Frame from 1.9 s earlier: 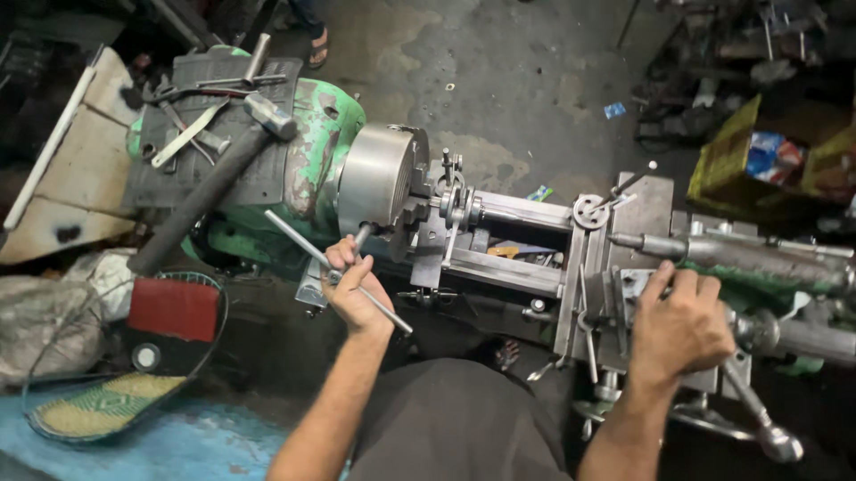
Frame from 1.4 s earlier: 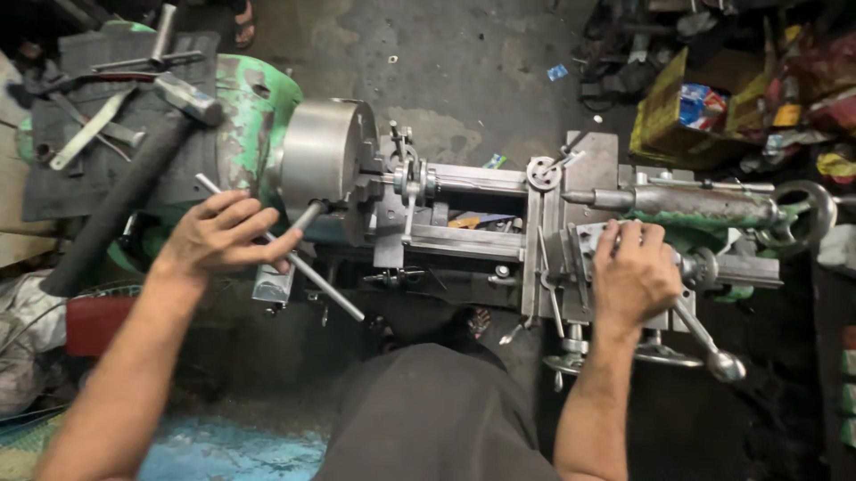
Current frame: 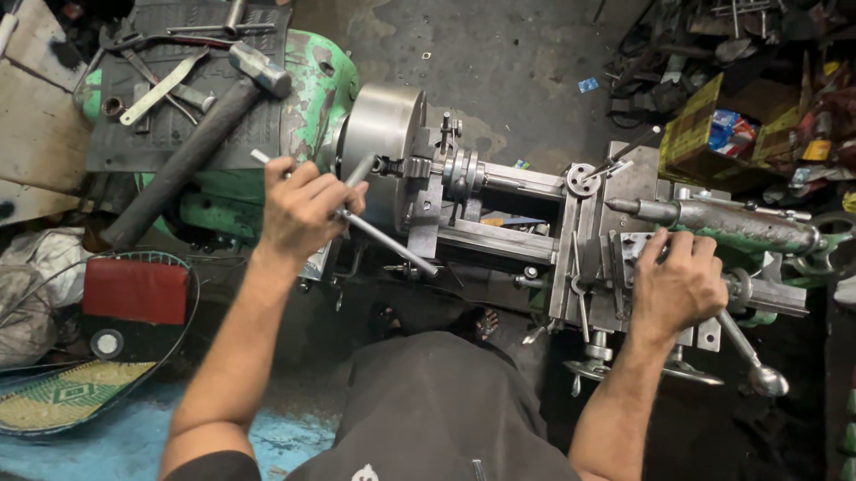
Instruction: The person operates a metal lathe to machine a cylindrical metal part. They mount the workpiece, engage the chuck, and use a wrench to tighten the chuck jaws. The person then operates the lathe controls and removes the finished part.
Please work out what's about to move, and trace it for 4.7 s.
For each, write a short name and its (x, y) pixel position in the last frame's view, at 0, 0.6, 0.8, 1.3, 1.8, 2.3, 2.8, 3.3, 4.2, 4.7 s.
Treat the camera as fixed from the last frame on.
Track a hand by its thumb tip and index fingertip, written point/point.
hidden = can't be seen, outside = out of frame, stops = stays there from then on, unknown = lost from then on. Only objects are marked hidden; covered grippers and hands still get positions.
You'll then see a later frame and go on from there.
T-handle chuck key: (345, 214) (347, 204) (353, 206) (342, 220) (342, 229) (347, 225) (306, 233) (328, 341) (346, 270) (346, 270)
steel crankshaft with connecting rod: (461, 175) (461, 175) (461, 175) (461, 175) (461, 175) (466, 173) (469, 172) (506, 240) (454, 297) (374, 293)
left hand: (364, 186)/(345, 204) (359, 232)/(373, 191) (365, 218)/(352, 175) (351, 227)/(353, 216) (366, 234)/(336, 208) (378, 246)/(363, 221) (308, 242)/(288, 235) (342, 338)/(342, 329) (396, 307)/(408, 284) (347, 270)/(373, 263)
right hand: (663, 237)/(676, 249) (668, 234)/(678, 249) (667, 234)/(677, 249) (664, 233)/(676, 247) (486, 203)/(511, 178) (462, 199)/(487, 154) (470, 185)/(489, 163) (532, 245)/(519, 239) (492, 293)/(463, 306) (458, 249)/(415, 282)

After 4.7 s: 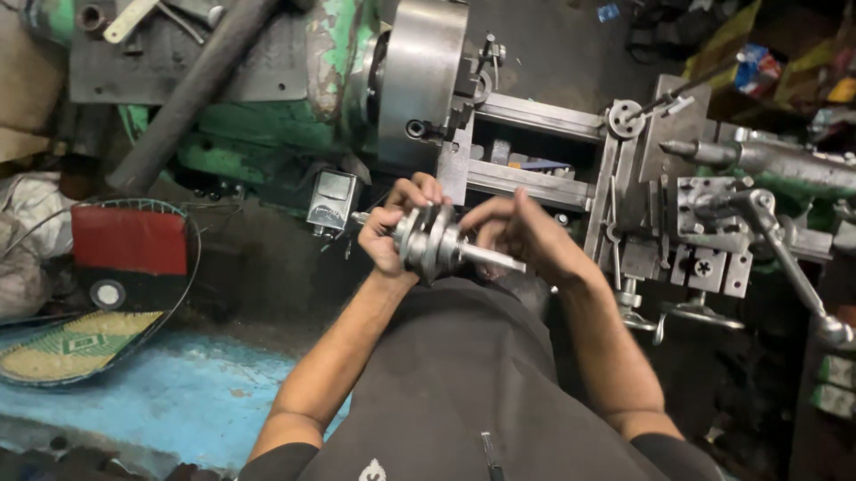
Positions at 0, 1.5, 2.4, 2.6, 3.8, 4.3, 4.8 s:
steel crankshaft with connecting rod: (429, 242) (370, 240) (431, 321) (451, 358) (466, 398) (424, 371) (398, 325)
left hand: (393, 217)/(421, 209) (345, 227)/(348, 219) (407, 271)/(419, 281) (431, 295)/(434, 310) (424, 368)/(421, 361) (412, 342)/(414, 325) (417, 313)/(396, 272)
right hand: (522, 193)/(469, 230) (393, 314)/(384, 294) (507, 415)/(501, 409) (522, 384)/(513, 369) (503, 432)/(497, 414) (484, 355)/(488, 347) (440, 320)/(444, 332)

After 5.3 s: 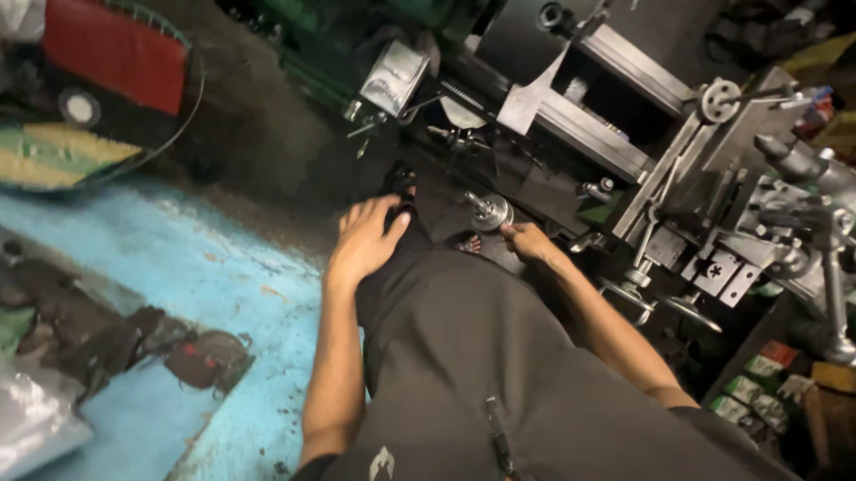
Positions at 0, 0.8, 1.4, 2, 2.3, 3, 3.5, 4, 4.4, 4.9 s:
steel crankshaft with connecting rod: (491, 212) (533, 289) (526, 268) (444, 265) (399, 260) (344, 307) (361, 284) (371, 270) (369, 273) (352, 271)
steel crankshaft with connecting rod: (457, 138) (457, 138) (457, 138) (457, 138) (457, 138) (463, 145) (473, 165) (507, 206) (495, 189) (467, 154)
left hand: (405, 220)/(396, 199) (417, 224)/(406, 206) (444, 275)/(434, 256) (432, 251)/(432, 240) (381, 248)/(388, 236) (325, 301)/(338, 287) (339, 273)/(351, 259) (351, 258)/(364, 246) (348, 263)/(362, 250) (326, 262)/(339, 248)
right hand: (499, 222)/(501, 240) (524, 287)/(527, 307) (524, 267)/(519, 284) (460, 288)/(459, 283) (421, 265)/(423, 282) (438, 149)/(442, 165) (484, 173)/(483, 186) (532, 230)/(524, 248) (514, 210)/(510, 227) (462, 158)/(463, 162)

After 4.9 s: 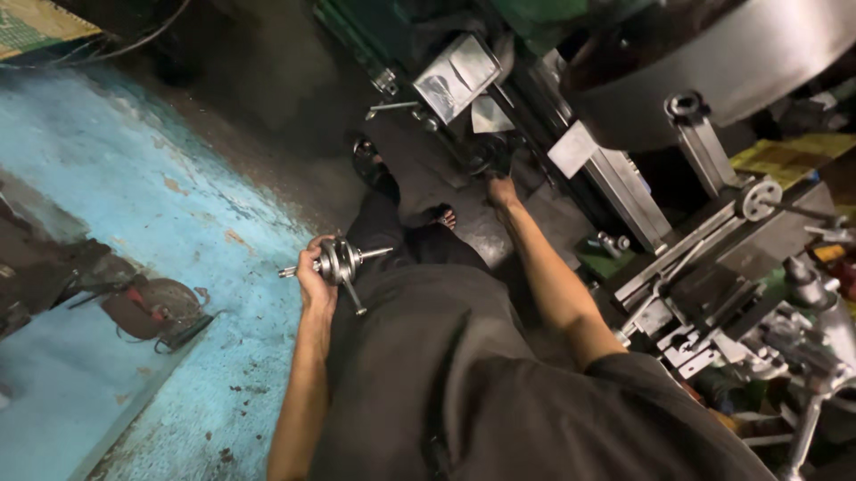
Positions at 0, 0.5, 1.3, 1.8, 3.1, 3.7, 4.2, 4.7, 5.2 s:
steel crankshaft with connecting rod: (338, 261) (324, 252) (348, 273) (354, 351) (142, 312) outside (69, 169) (86, 222) (67, 209)
steel crankshaft with connecting rod: (487, 156) (487, 134) (482, 134) (482, 134) (482, 134) hidden hidden hidden hidden
left hand: (313, 245)/(330, 231) (296, 238)/(314, 221) (296, 274)/(324, 242) (296, 392)/(258, 287) (92, 302)/(87, 305) outside (80, 237)/(48, 185) (111, 291)/(73, 229) (70, 268)/(43, 205)
right hand: (484, 165)/(482, 167) (476, 148)/(480, 151) (386, 317)/(380, 305) (518, 412)/(500, 389) (211, 360)/(197, 350) (56, 271)/(50, 254) outside outside outside

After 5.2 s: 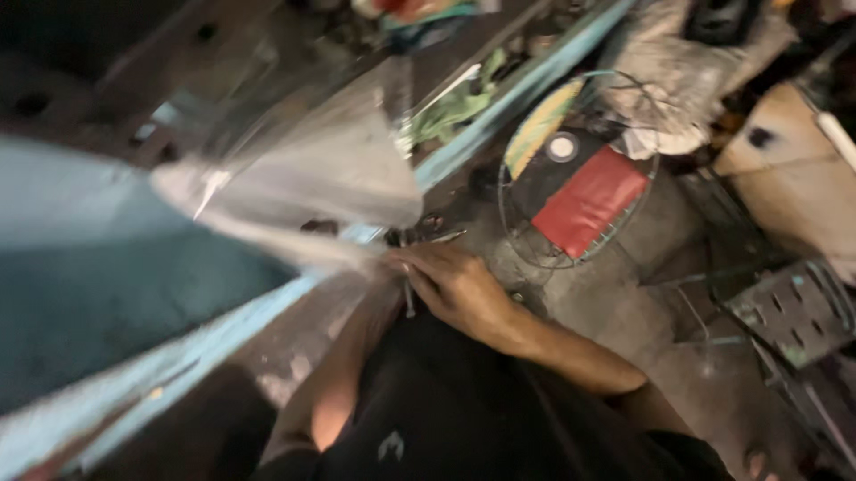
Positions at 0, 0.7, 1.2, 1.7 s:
clear plastic bag: (301, 200) (259, 211) (326, 252) (410, 242)
left hand: (366, 234)/(416, 225) (369, 243)/(414, 241) (375, 225)/(421, 219) (380, 215)/(423, 212)
right hand: (403, 275)/(391, 248) (367, 277)/(360, 235) (437, 233)/(437, 211) (484, 204)/(479, 208)

